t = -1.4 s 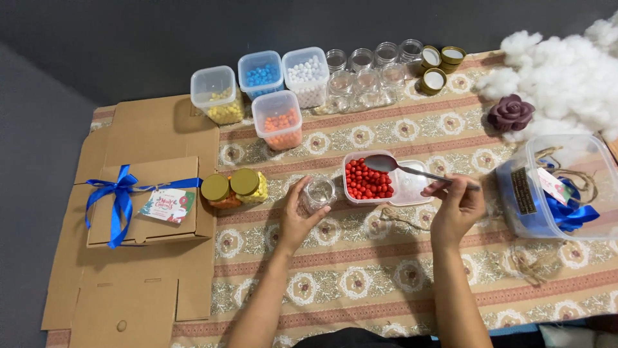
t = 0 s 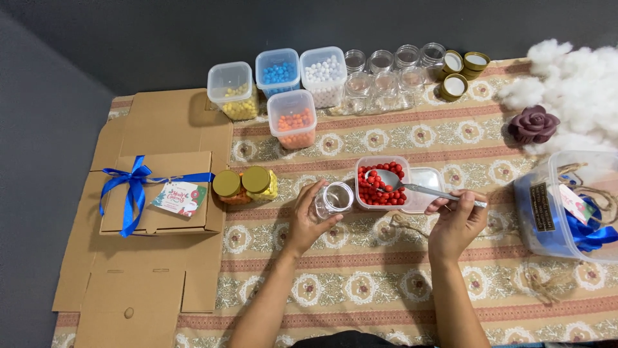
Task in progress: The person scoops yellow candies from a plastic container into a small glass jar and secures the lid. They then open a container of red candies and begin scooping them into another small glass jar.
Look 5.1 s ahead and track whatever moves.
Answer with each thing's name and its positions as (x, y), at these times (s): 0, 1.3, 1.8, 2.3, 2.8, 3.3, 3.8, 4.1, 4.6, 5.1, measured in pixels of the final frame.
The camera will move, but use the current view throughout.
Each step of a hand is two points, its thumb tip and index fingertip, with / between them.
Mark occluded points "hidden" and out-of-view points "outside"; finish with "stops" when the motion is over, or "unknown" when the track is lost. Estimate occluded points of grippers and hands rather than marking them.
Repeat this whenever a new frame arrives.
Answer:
metal spoon: (415, 188) (412, 192) (404, 195) (414, 191) (412, 193) (372, 209) (416, 195) (412, 193) (402, 192) (402, 194)
right hand: (473, 194)/(460, 194) (454, 210)/(439, 204) (451, 199)/(434, 201) (469, 196)/(452, 198) (471, 199)/(455, 201) (417, 232)/(402, 224) (459, 214)/(443, 206) (456, 205)/(439, 202) (443, 202)/(425, 202) (449, 198)/(431, 199)

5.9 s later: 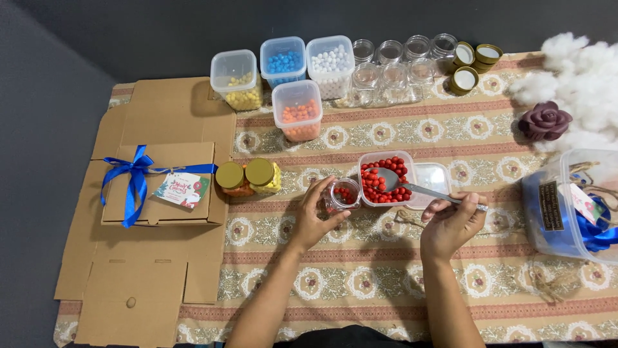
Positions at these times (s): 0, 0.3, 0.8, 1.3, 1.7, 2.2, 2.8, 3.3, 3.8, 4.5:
metal spoon: (417, 189) (394, 196) (375, 207) (422, 187) (407, 191) (413, 190) (425, 191) (393, 192) (414, 187) (407, 184)
right hand: (478, 199)/(456, 198) (450, 200)/(428, 201) (410, 226)/(398, 222) (468, 209)/(446, 200) (451, 203)/(429, 200) (465, 193)/(443, 195) (486, 200)/(460, 200) (450, 203)/(426, 201) (474, 213)/(450, 202) (452, 189)/(433, 190)

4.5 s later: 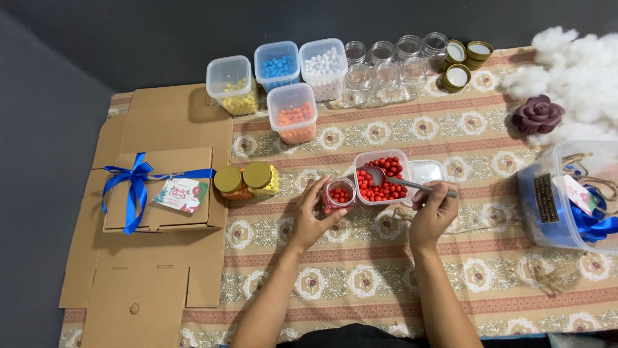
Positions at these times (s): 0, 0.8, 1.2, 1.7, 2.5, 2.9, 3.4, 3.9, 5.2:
metal spoon: (402, 182) (412, 183) (394, 189) (390, 190) (408, 182) (405, 184) (409, 185) (416, 185) (409, 185)
right hand: (446, 184)/(428, 187) (469, 187)/(449, 190) (450, 191)/(429, 193) (447, 206)/(424, 200) (455, 187)/(435, 187) (452, 181)/(432, 186) (462, 183)/(442, 187) (472, 186)/(449, 189) (458, 193)/(436, 192)

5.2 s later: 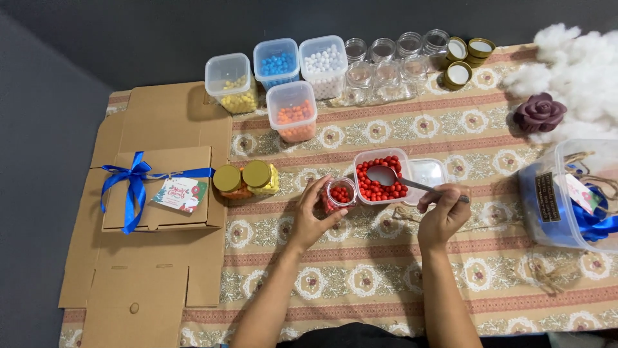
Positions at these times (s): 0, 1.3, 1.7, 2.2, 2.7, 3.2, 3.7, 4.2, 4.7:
metal spoon: (410, 184) (414, 183) (393, 189) (407, 185) (410, 185) (410, 186) (415, 186) (421, 184) (377, 195)
right hand: (460, 191)/(438, 190) (472, 184)/(452, 188) (450, 193)/(428, 194) (465, 203)/(439, 197) (462, 193)/(435, 192) (465, 179)/(439, 185) (470, 178)/(444, 184) (484, 180)/(455, 185) (417, 200)/(398, 203)

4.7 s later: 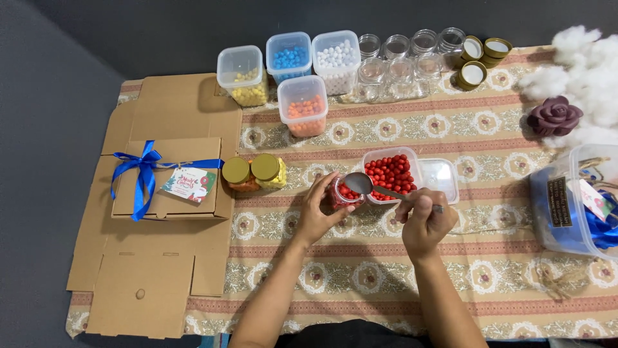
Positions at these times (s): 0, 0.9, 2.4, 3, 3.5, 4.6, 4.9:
metal spoon: (386, 192) (411, 182) (409, 180) (420, 179) (415, 181) (424, 184) (398, 186)
right hand: (427, 198)/(407, 201) (461, 187)/(438, 188) (471, 182)/(444, 184) (472, 198)/(448, 190) (469, 184)/(444, 185) (487, 187)/(459, 191) (452, 188)/(427, 192)

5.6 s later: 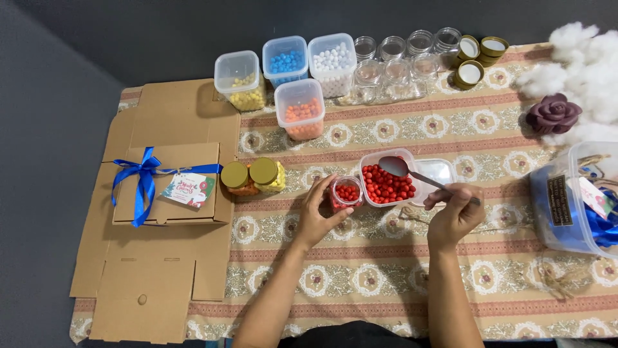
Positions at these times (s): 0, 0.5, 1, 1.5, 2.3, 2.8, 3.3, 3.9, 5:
metal spoon: (421, 178) (411, 181) (417, 180) (424, 181) (391, 193) (430, 179) (418, 182) (415, 184) (387, 194)
right hand: (472, 193)/(448, 189) (455, 177)/(433, 182) (472, 176)/(448, 182) (485, 180)/(459, 185) (444, 206)/(421, 203) (487, 200)/(459, 193) (470, 182)/(444, 186) (471, 178)/(448, 185) (440, 208)/(417, 202)

